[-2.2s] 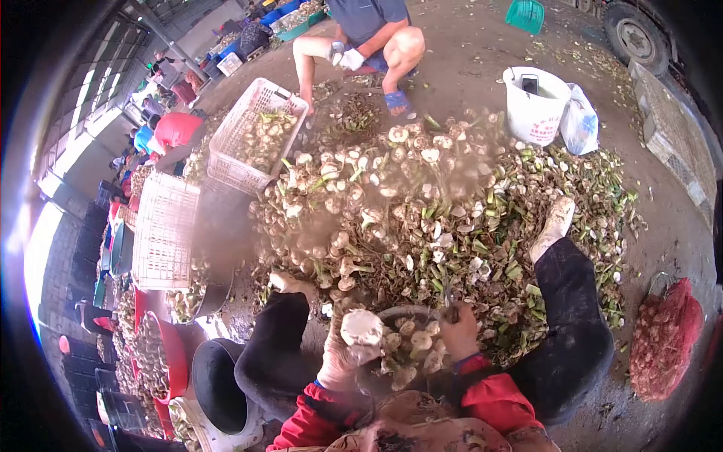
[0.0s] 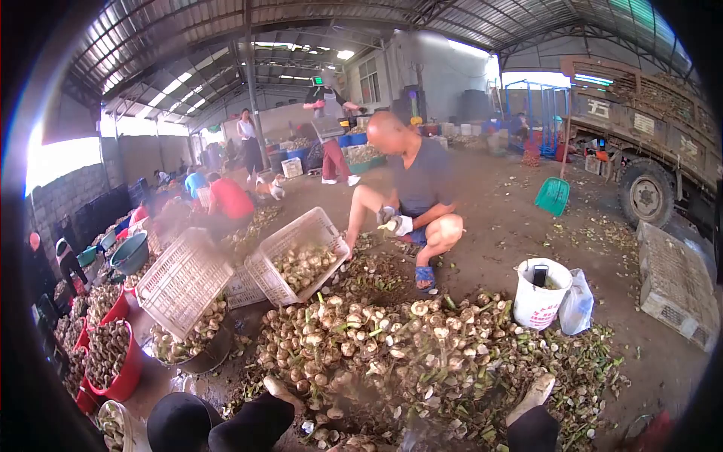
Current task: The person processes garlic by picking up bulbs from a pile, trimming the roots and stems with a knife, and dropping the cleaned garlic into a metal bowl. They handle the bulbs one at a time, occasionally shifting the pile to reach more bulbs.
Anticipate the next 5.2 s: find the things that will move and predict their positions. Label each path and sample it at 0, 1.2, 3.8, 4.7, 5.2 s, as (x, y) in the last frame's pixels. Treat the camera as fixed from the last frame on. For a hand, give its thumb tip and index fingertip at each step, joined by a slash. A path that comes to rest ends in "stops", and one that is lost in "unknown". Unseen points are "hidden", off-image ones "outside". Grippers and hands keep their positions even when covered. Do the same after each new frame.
garlic bulb with green stem: hidden outside hidden outside (343, 442)
left hand: (360, 434)/(362, 419) outside/(366, 442) (390, 451)/(389, 425) (357, 451)/outside (341, 447)/(350, 439)
right hand: outside outside outside/(400, 449) outside outside

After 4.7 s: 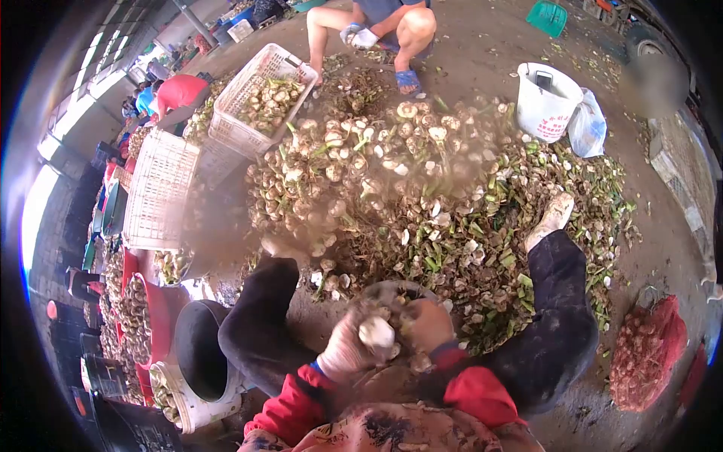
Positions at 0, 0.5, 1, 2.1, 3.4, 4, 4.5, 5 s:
metal trimming knife: hidden (390, 327) hidden (412, 294) (401, 313) (421, 294) (423, 287) (426, 282)
garlic bulb with green stem: (375, 332) (341, 298) (357, 307) hidden hidden hidden hidden hidden
garlic bulb: hidden hidden hidden (367, 271) (335, 282) (358, 310) hidden hidden
left hand: (360, 308)/(387, 301) (339, 308)/(349, 290) (357, 314)/(369, 302) (370, 284)/(369, 265) (338, 292)/(346, 276) (359, 314)/(366, 302) (327, 267)/(323, 266) (365, 267)/(364, 248)
right hand: (414, 319)/(413, 310) (398, 322)/(397, 309) (410, 316)/(416, 309) (410, 302)/(412, 290) (407, 311)/(408, 298) (413, 309)/(414, 304) (408, 306)/(409, 301) (404, 300)/(409, 295)

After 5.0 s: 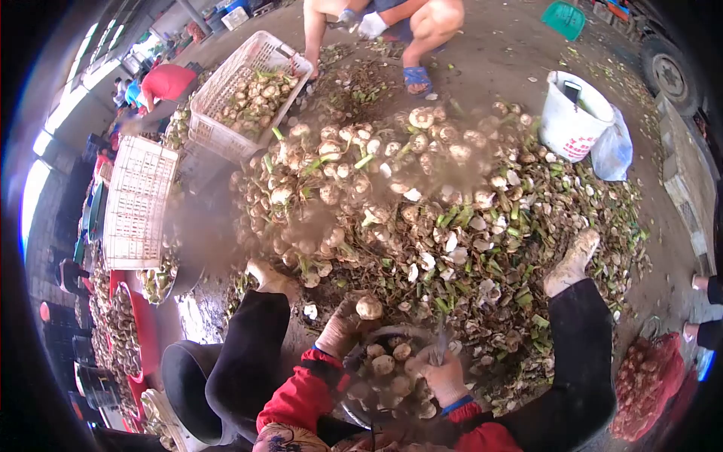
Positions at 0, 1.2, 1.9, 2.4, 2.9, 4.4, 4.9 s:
metal trimming knife: (441, 342) (433, 372) (438, 342) (453, 336) (474, 328) (456, 330) (455, 359)
garlic bulb: (368, 307) (343, 364) hidden hidden hidden hidden hidden
large garlic bulb: hidden hidden hidden hidden (416, 352) (369, 427) (369, 388)
left hand: (371, 324)/(369, 298) (344, 374)/(349, 354) (359, 367)/(362, 358) (323, 279)/(318, 269) (395, 369)/(406, 334) (321, 402)/(372, 396) (385, 405)/(371, 362)
right hand: (415, 362)/(421, 357) (430, 377)/(433, 365) (422, 366)/(427, 356) (415, 362)/(419, 352) (433, 357)/(431, 340) (438, 353)/(443, 348) (418, 388)/(421, 374)

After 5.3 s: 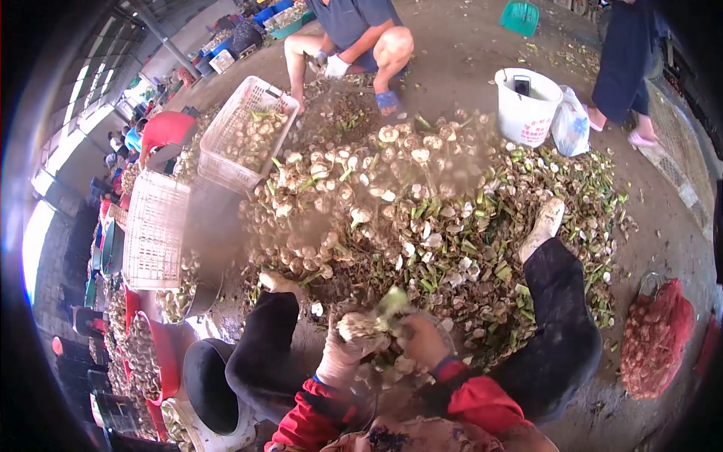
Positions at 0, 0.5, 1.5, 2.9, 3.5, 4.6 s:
metal trimming knife: (395, 328) (433, 302) (427, 299) (391, 338) (434, 304) (389, 325)
small garlic bulb with green stem: hidden hidden (372, 289) (344, 312) hidden hidden
left hand: (358, 330)/(364, 314) (359, 345)/(356, 325) (370, 293)/(373, 277) (330, 317)/(358, 305) (335, 281)/(335, 276) (358, 294)/(375, 292)
right hand: (402, 338)/(404, 324) (413, 328)/(418, 323) (409, 323)/(414, 316) (399, 342)/(397, 325) (421, 322)/(421, 312) (404, 331)/(405, 317)

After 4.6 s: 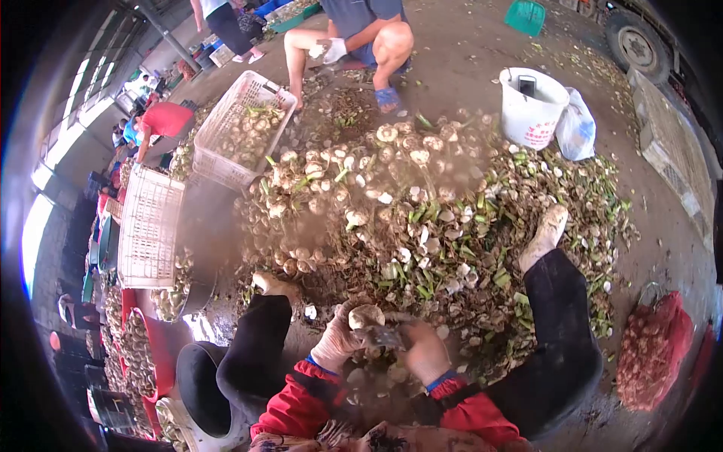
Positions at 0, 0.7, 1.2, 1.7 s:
metal trimming knife: (382, 337) (382, 342) (383, 346) (454, 311)
garlic bulb with pale stem: (365, 318) (381, 378) (329, 316) (339, 318)
left hand: (350, 304)/(368, 302) (361, 355)/(390, 341) (331, 326)/(340, 309) (346, 331)/(346, 315)
right hand: (397, 343)/(399, 329) (447, 329)/(448, 323) (396, 348)/(391, 333) (441, 321)/(441, 315)

